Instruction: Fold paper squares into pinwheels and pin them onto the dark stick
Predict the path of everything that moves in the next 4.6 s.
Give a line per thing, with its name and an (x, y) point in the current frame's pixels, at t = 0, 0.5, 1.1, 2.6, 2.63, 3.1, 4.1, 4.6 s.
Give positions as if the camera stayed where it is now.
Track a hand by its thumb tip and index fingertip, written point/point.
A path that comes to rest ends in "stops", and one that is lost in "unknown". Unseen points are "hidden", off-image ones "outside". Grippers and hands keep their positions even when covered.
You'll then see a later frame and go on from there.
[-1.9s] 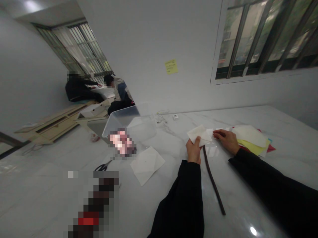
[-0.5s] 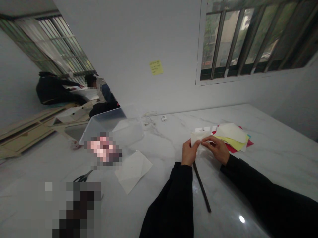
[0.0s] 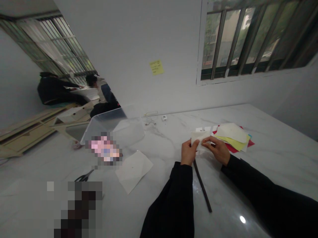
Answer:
folded white paper pinwheel: (199, 139) (201, 139) (202, 138) (206, 139) (206, 139) (213, 145) (218, 147) (220, 146)
long dark stick: (201, 183) (201, 183) (201, 183) (201, 183) (201, 183) (201, 183) (195, 170) (196, 171)
left hand: (199, 140)/(201, 140) (201, 141)/(202, 142) (202, 141)/(203, 141) (203, 142)/(203, 140) (203, 142)/(202, 140) (187, 143)/(185, 139) (207, 150)/(209, 142) (209, 152)/(212, 145)
right hand: (203, 143)/(203, 144) (203, 144)/(203, 144) (203, 143)/(204, 144) (206, 144)/(204, 142) (207, 144)/(205, 142) (212, 147)/(211, 146) (216, 148)/(215, 147) (217, 148)/(215, 147)

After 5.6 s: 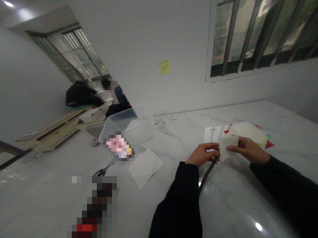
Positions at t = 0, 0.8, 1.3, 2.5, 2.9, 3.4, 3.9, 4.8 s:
folded white paper pinwheel: (228, 146) (220, 131) (218, 129) (217, 129) (219, 129) (227, 136) (223, 133) (217, 130)
long dark stick: (206, 175) (204, 169) (203, 168) (204, 167) (204, 168) (204, 171) (202, 171) (201, 170)
small metal pin: hidden (220, 131) (218, 129) (217, 129) (219, 130) (227, 136) (223, 133) (217, 130)
left hand: (223, 155)/(224, 147) (215, 147)/(214, 142) (213, 145)/(211, 141) (213, 144)/(211, 140) (213, 145)/(211, 141) (217, 151)/(217, 147) (214, 148)/(214, 144) (211, 145)/(210, 141)
right hand: (228, 148)/(225, 144) (235, 135)/(245, 124) (228, 161)/(228, 166) unknown

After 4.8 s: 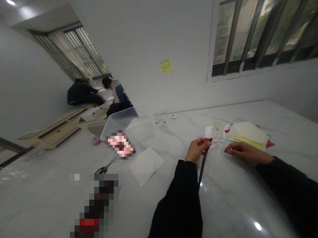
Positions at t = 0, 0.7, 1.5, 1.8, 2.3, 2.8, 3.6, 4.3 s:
folded white paper pinwheel: (218, 130) (219, 129) (217, 128) (224, 133) (223, 132) (219, 130) (227, 134) (219, 130)
small metal pin: (218, 129) (219, 129) (218, 128) (225, 134) (223, 132) (219, 130) (227, 134) (219, 130)
left hand: (212, 144)/(211, 141) (213, 143)/(212, 140) (212, 143)/(210, 139) (216, 148)/(215, 144) (215, 146)/(214, 143) (213, 145)/(212, 141) (217, 149)/(216, 145) (213, 145)/(212, 141)
right hand: (228, 152)/(225, 154) (233, 137)/(241, 127) (233, 140)/(228, 137) (234, 138)/(235, 127) (229, 143)/(228, 134) (231, 165)/(227, 167) (234, 138)/(237, 126) (229, 158)/(224, 159)

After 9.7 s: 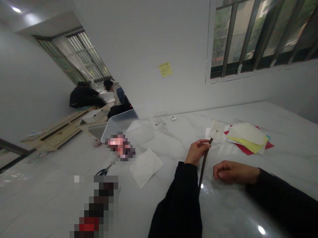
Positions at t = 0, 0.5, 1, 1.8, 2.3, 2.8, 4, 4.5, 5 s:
folded white paper pinwheel: (217, 130) (215, 128) (217, 139) (212, 141) (213, 142) stops
long dark stick: (203, 169) (216, 177) (219, 192) (218, 193) (216, 193) (212, 194) (206, 188) (213, 190) (213, 190)
small metal pin: (217, 131) (217, 128) (217, 139) (211, 141) (213, 142) (213, 143) (214, 143) stops
right hand: (219, 177)/(216, 181) (213, 162)/(210, 168) (215, 180)/(215, 187) unknown

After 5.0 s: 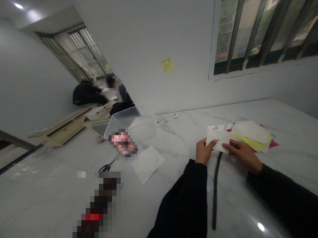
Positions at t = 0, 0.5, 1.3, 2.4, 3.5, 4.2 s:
folded white paper pinwheel: (218, 140) (217, 141) (217, 141) (216, 143) (200, 132) (218, 135)
small metal pin: (218, 140) hidden hidden hidden (215, 130) hidden
left hand: (217, 140)/(217, 139) (217, 142)/(216, 139) (218, 141)/(216, 138) (217, 142)/(215, 141) (202, 138)/(196, 135) (209, 137)/(209, 136)
right hand: (223, 145)/(225, 149) (222, 147)/(226, 151) (224, 144)/(224, 139) (224, 146)/(224, 145) (218, 133)/(217, 132) (226, 137)/(230, 124)

